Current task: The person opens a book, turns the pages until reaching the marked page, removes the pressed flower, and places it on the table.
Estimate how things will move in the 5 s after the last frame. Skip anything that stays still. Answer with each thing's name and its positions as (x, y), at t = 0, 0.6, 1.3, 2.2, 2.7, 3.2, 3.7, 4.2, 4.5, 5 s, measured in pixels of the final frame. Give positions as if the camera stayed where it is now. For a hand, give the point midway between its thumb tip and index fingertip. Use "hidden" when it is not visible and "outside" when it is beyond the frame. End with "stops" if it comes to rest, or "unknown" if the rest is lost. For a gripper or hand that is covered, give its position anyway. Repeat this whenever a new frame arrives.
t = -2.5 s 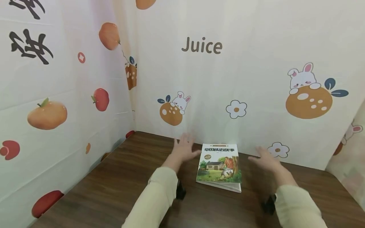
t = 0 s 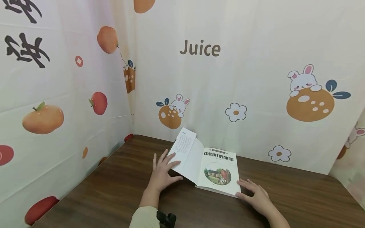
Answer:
left hand: (181, 170) (196, 174) (214, 185) (224, 190) (229, 190) (228, 183) (227, 181) (219, 174) (209, 171) (188, 163)

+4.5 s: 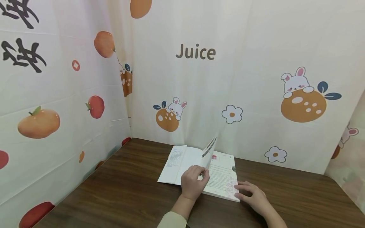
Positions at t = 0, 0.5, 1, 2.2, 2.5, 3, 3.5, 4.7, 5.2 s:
left hand: (207, 172) (186, 165) (165, 168) (161, 179) (165, 177) (196, 170) (229, 196) (227, 191) (228, 185)
right hand: (236, 193) (236, 193) (235, 193) (236, 193) (236, 193) (236, 193) (237, 194) (240, 184) (238, 189)

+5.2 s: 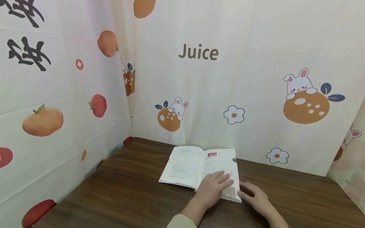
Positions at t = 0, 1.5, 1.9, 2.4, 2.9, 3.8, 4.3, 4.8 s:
left hand: (230, 185) (179, 161) (169, 166) (161, 178) (167, 175) (213, 184) (223, 197) (224, 194)

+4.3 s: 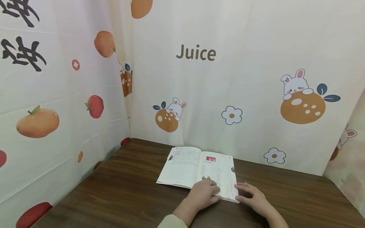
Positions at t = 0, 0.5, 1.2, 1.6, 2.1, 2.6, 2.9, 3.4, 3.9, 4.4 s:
left hand: (221, 197) (222, 194) (224, 191) (224, 185) (216, 175) (194, 162) (186, 159) (170, 161) (162, 171) (159, 181)

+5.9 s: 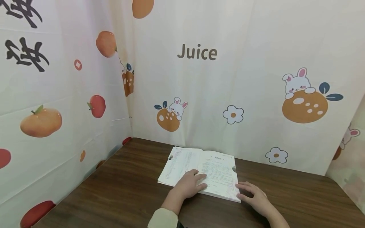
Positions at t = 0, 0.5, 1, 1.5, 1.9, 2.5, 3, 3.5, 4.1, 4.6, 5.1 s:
left hand: (207, 182) (220, 195) (219, 195) (219, 192) (217, 189) (216, 181) (206, 170) (191, 160) (174, 159) (161, 172) (160, 180)
right hand: (237, 193) (237, 194) (237, 192) (240, 186) (238, 189) unknown

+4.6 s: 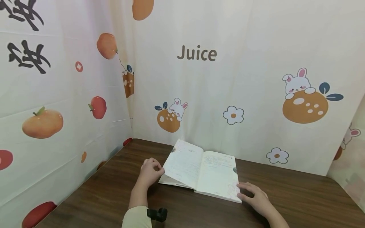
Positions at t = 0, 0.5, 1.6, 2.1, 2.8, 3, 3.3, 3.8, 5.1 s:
left hand: (161, 173) (160, 181) (208, 182) (215, 187) (216, 190) (218, 190) (219, 193) (221, 191) (216, 174)
right hand: (238, 192) (238, 192) (238, 192) (238, 192) (238, 194) (238, 193) (237, 192) (242, 184) (237, 191)

